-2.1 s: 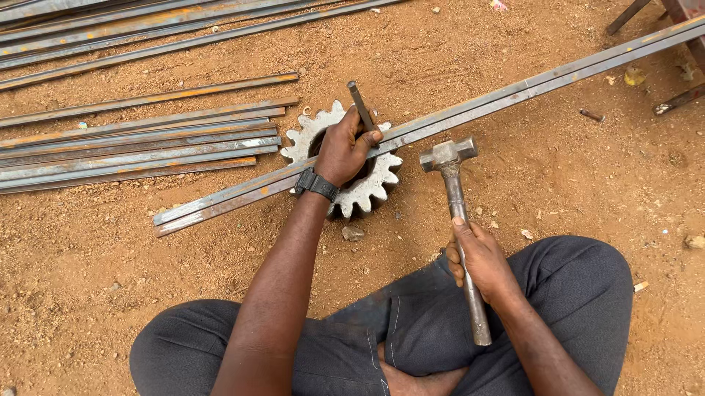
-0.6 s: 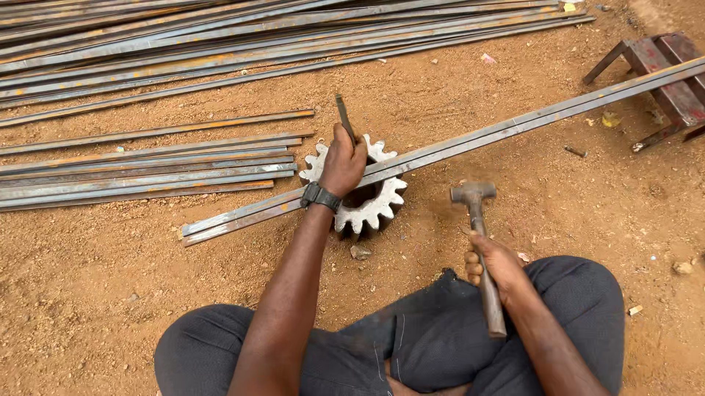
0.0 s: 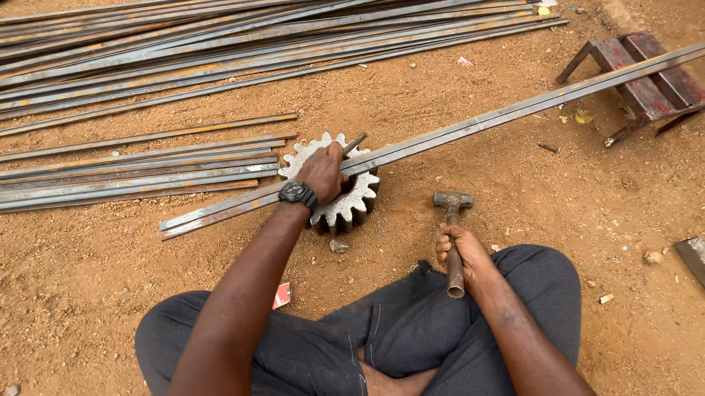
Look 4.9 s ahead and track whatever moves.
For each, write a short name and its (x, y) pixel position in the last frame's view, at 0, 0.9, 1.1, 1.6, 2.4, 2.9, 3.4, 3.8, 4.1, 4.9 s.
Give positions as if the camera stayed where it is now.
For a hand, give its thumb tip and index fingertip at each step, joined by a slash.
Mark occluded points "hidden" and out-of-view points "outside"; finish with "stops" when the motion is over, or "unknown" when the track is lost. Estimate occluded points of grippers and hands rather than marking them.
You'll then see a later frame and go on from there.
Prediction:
metal-handled hammer: (454, 235) (456, 234) (456, 236) (457, 233) (455, 232) (459, 234) (459, 236) (459, 237) (460, 237) (545, 152)
dark steel chisel: (350, 147) (306, 156) (352, 153) (314, 155) (298, 149) (343, 120) (347, 121) (348, 121) (352, 122) (371, 137)
pair of long steel bars: (432, 139) (400, 149) (400, 151) (378, 158) (365, 159) stops
left hand: (342, 173)/(336, 163) (317, 184)/(303, 173) (357, 178)/(343, 166) (329, 184)/(316, 169) (314, 179)/(308, 161) (357, 132)/(355, 129) (360, 135)/(357, 132) (361, 137)/(358, 133) (364, 138)/(359, 134) (370, 145)/(363, 144)
right hand: (443, 226)/(443, 225) (448, 225)/(445, 224) (447, 227)/(446, 226) (445, 225)/(444, 223) (447, 223)/(445, 223) (451, 224)/(448, 225) (451, 225)/(450, 227) (450, 225)/(450, 227) (451, 225)/(451, 226) (499, 150)/(498, 152)

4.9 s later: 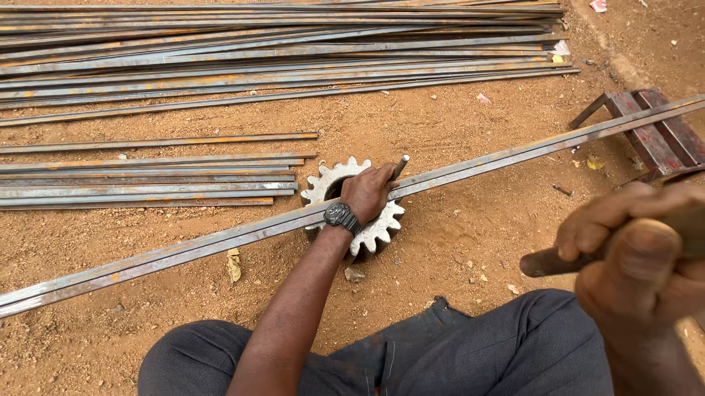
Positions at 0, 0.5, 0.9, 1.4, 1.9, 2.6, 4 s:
metal-handled hammer: (661, 236) (472, 269) (465, 281) (465, 280) (663, 275) (475, 281) (474, 276)
dark steel chisel: (398, 171) (384, 157) (388, 161) (392, 162) (403, 174) (347, 144) (230, 200)
pair of long steel bars: (391, 190) (391, 190) (391, 190) (391, 190) (391, 190) (391, 190) (361, 194)
left hand: (397, 179)/(389, 177) (394, 174)/(390, 168) (397, 178)/(390, 173) (399, 181)/(387, 163) (403, 188)/(399, 179) (358, 157)/(356, 152) (240, 235)/(226, 216)
right hand: (611, 229)/(595, 225) (463, 274)/(463, 287) (459, 277)/(458, 287) (459, 278)/(456, 284) (646, 292)/(622, 257) (468, 273)/(463, 276) (467, 274)/(464, 271)

